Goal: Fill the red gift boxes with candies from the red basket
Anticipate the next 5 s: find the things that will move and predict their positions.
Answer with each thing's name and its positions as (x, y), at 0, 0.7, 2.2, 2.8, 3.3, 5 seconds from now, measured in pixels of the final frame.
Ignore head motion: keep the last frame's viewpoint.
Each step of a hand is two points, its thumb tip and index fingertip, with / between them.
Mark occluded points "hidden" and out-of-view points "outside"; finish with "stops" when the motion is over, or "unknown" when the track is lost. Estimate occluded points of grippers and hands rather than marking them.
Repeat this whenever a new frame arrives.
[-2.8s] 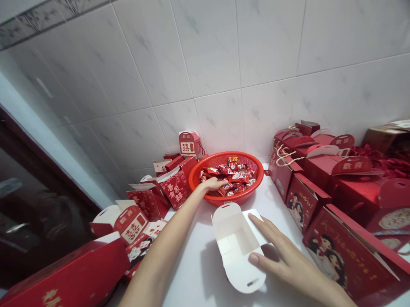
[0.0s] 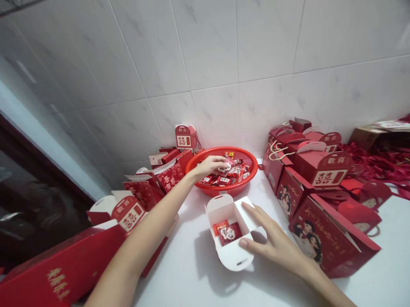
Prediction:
small red gift box with white interior: (229, 232) (233, 233) (238, 240) (241, 243) outside hidden
handful of red wrapped candies: (224, 167) (221, 192) hidden hidden hidden hidden
left hand: (231, 167)/(230, 167) (217, 201)/(228, 198) (229, 236)/(229, 221) (234, 241)/(233, 233) (236, 189)/(231, 192) (166, 171)/(163, 173)
right hand: (241, 239)/(241, 202) (244, 239)/(245, 199) (238, 228)/(248, 208) (235, 250)/(238, 222) outside (291, 252)/(289, 233)

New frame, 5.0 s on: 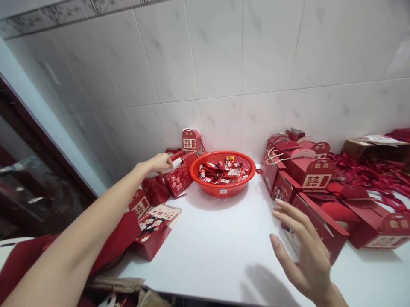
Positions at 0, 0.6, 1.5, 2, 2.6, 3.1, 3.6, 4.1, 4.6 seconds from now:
red gift box with gold calligraphy: (178, 178) (234, 217) stops
handful of red wrapped candies: hidden hidden hidden hidden hidden hidden (224, 178) (215, 169) (213, 167)
left hand: (175, 169)/(172, 171) (222, 189)/(224, 198) (219, 178)/(220, 180) (223, 191)/(227, 186) (217, 183)/(217, 182) (218, 189)/(224, 187) (223, 186)/(221, 182) (220, 175)/(220, 170) (215, 173)/(217, 167)
right hand: (277, 233)/(275, 216) (250, 206)/(245, 189) (243, 213)/(240, 205) stops

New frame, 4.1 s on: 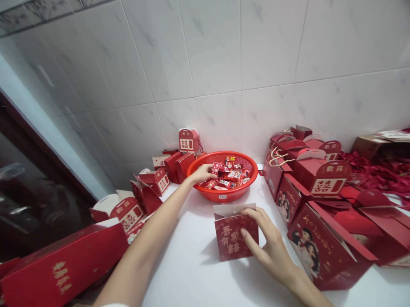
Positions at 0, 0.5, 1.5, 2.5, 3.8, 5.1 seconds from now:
handful of red wrapped candies: (214, 171) (212, 169) (219, 183) (222, 168) (238, 201) hidden
left hand: (219, 178)/(219, 173) (214, 176)/(216, 169) (215, 192)/(220, 190) (234, 171)/(228, 169) (248, 198)/(250, 194) (247, 204)/(255, 201)
right hand: (246, 228)/(241, 215) (246, 228)/(240, 215) (246, 228)/(241, 215) (247, 223)/(246, 213) (243, 222)/(243, 214) (248, 221)/(255, 199)

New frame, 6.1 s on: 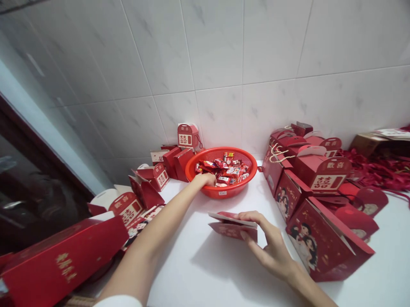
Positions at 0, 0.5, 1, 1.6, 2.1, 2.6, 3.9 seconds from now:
handful of red wrapped candies: hidden hidden hidden (220, 171) (225, 181) (224, 178) hidden
left hand: (213, 191)/(215, 190) (212, 191)/(214, 191) (222, 184)/(215, 180) (220, 180)/(223, 172) (217, 189)/(222, 189) (224, 181)/(220, 181) (237, 203)/(242, 204)
right hand: (248, 230)/(241, 222) (241, 242)/(237, 214) (243, 235)/(235, 215) (242, 234)/(235, 214) (241, 232)/(235, 211) (241, 232)/(234, 211) (248, 222)/(249, 214)

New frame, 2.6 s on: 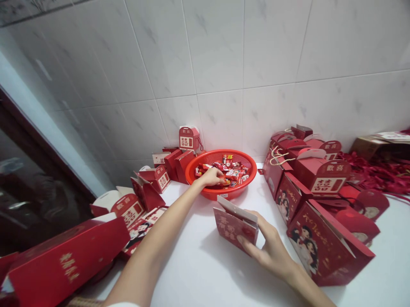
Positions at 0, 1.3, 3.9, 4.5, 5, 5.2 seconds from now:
red gift box with gold calligraphy: (236, 225) (238, 227) (404, 236) stops
red gift box with cartoon wedding couple: (142, 229) (142, 229) (142, 229) (144, 244) (172, 254) (182, 261)
left hand: (225, 183)/(221, 183) (237, 205)/(243, 206) (194, 186)/(190, 187) (171, 235)/(167, 221) (196, 224)/(202, 225) (208, 222)/(217, 224)
right hand: (242, 235)/(235, 213) (248, 224)/(249, 216) unknown

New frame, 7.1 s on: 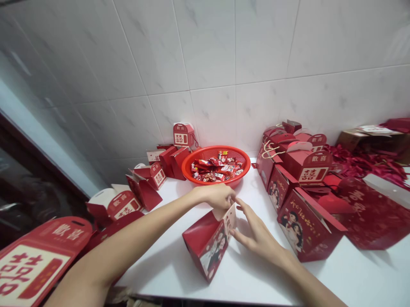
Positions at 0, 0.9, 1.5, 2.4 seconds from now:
red gift box with cartoon wedding couple: (209, 242) (234, 209) (229, 223) (234, 225)
left hand: (229, 205)/(233, 205) (246, 186)/(251, 182) (241, 189)/(245, 192) (219, 184)/(221, 184)
right hand: (232, 229)/(233, 199) (252, 207)/(257, 187) (247, 213)/(238, 199) (249, 208)/(241, 201)

